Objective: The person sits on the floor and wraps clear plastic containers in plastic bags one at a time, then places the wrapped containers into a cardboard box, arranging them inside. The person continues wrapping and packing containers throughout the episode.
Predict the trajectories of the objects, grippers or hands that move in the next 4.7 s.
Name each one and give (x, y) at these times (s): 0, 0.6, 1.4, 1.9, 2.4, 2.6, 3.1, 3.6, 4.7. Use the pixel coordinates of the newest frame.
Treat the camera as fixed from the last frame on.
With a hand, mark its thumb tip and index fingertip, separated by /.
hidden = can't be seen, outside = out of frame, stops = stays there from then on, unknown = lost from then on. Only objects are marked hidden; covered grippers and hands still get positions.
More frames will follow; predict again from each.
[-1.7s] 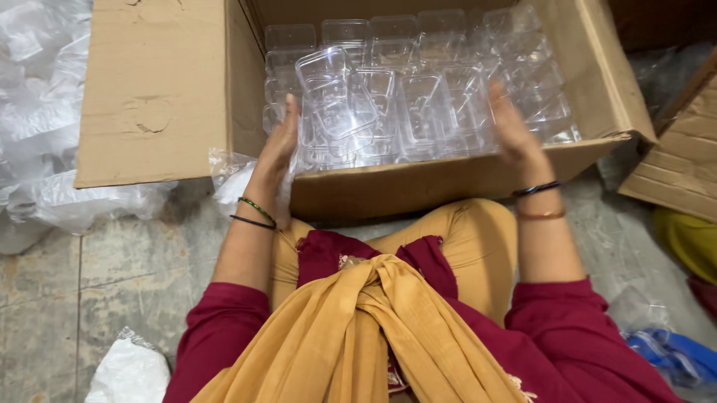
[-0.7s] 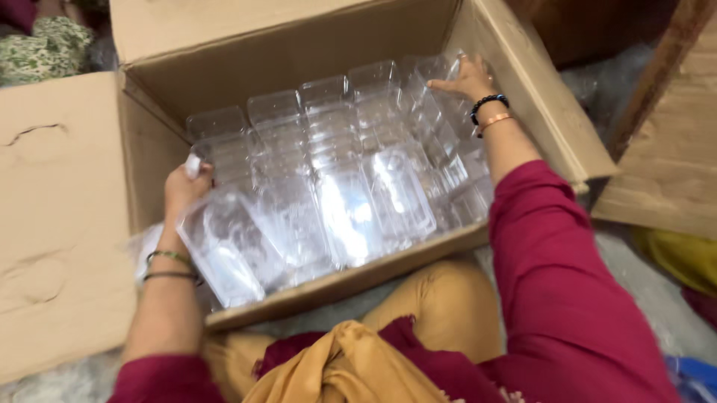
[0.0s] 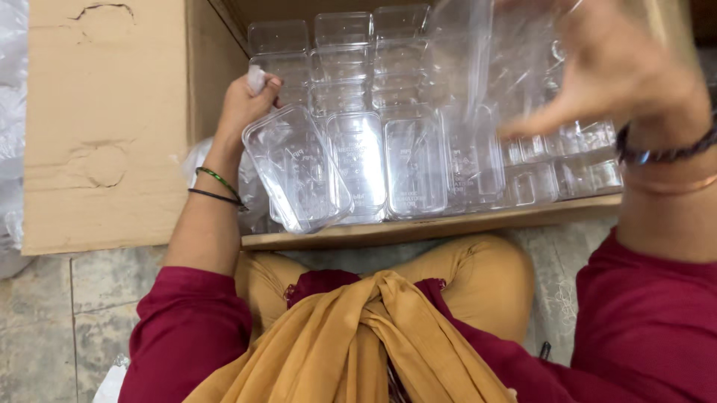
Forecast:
thin clear plastic bags: (230, 162) (270, 117) (280, 104) (282, 102) (285, 75) (245, 125) (230, 138) hidden (288, 209)
clear plastic container: (296, 168) (296, 168) (296, 168) (245, 184) (246, 199) (286, 183) (294, 169) stops
clear plastic container: (493, 56) (370, 156) (370, 156) (370, 156) hidden hidden hidden hidden hidden
clear plastic container: hidden (541, 59) (470, 158) (444, 166) stops
clear plastic container: hidden hidden hidden (561, 93) (364, 151) stops
clear plastic container: hidden hidden hidden hidden (539, 88) (542, 82) (528, 140) (516, 109) (509, 95)
left hand: (277, 82)/(278, 88) (301, 89)/(302, 94) (299, 95)/(300, 95) (296, 89)/(296, 94) (287, 70)/(285, 63) (264, 60)/(260, 53) (253, 59)/(250, 56) unknown
right hand: (506, 167)/(483, 32) (515, 39)/(585, 1) (474, 221)/(445, 127) (521, 98)/(577, 52) (519, 101)/(559, 54) (519, 97)/(557, 45) (507, 199)/(503, 120) (576, 113)/(511, 89) (526, 106)/(496, 91)

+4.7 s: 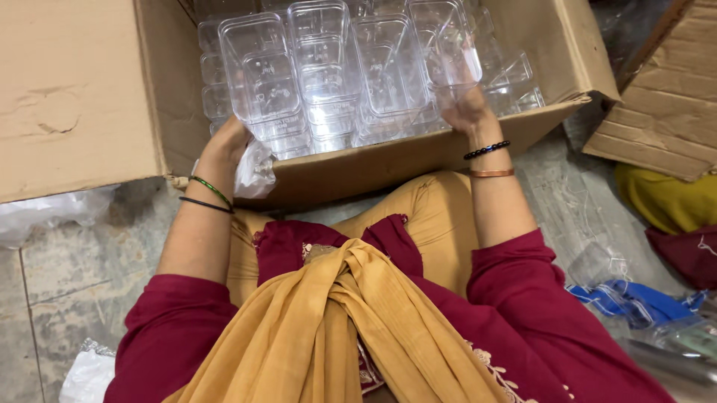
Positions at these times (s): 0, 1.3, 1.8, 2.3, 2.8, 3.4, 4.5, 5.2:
thin clear plastic bags: (253, 170) (251, 175) (242, 190) (232, 204) (244, 188) (248, 173) (223, 164) (226, 185)
clear plastic container: hidden (353, 13) (309, 16) stops
clear plastic container: hidden hidden hidden hidden hidden (519, 19) (398, 32) (398, 32)
left hand: (265, 88)/(285, 97) (260, 107)/(268, 108) (234, 90)/(265, 96) (233, 108)/(248, 111) (243, 101)/(258, 102) (214, 77)/(243, 91) (172, 76)/(210, 80) (187, 101)/(210, 107)
right hand: (457, 49)/(432, 42) (348, 102)/outside (466, 119)/(463, 98) (452, 123)/(453, 108) (458, 110)/(461, 93) (523, 19)/outside (517, 34)/(546, 27) (490, 67)/(531, 11)

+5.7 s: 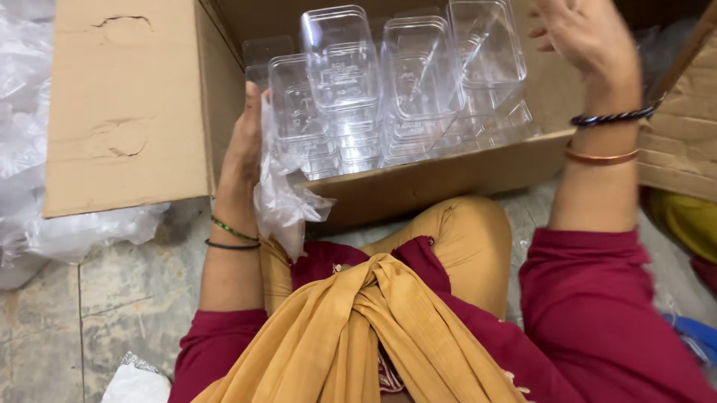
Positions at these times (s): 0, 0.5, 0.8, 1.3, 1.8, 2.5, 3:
thin clear plastic bags: (282, 193) (292, 203) (286, 202) (317, 226) (325, 272) (280, 213) (327, 248)
clear plastic container: (486, 43) (477, 34) (504, 67) (504, 67) (504, 67) hidden hidden
left hand: (247, 86)/(281, 86) (274, 80)/(274, 71) (257, 102)/(266, 98) (263, 169)/(293, 158) (315, 224)/(306, 223) (247, 149)/(249, 162) (324, 198)/(309, 216)
right hand: outside/(520, 7) (551, 29)/outside (574, 52)/(552, 12) (327, 214)/(328, 176) (352, 209)/(348, 201) (537, 74)/(540, 79) (339, 206)/(336, 181)

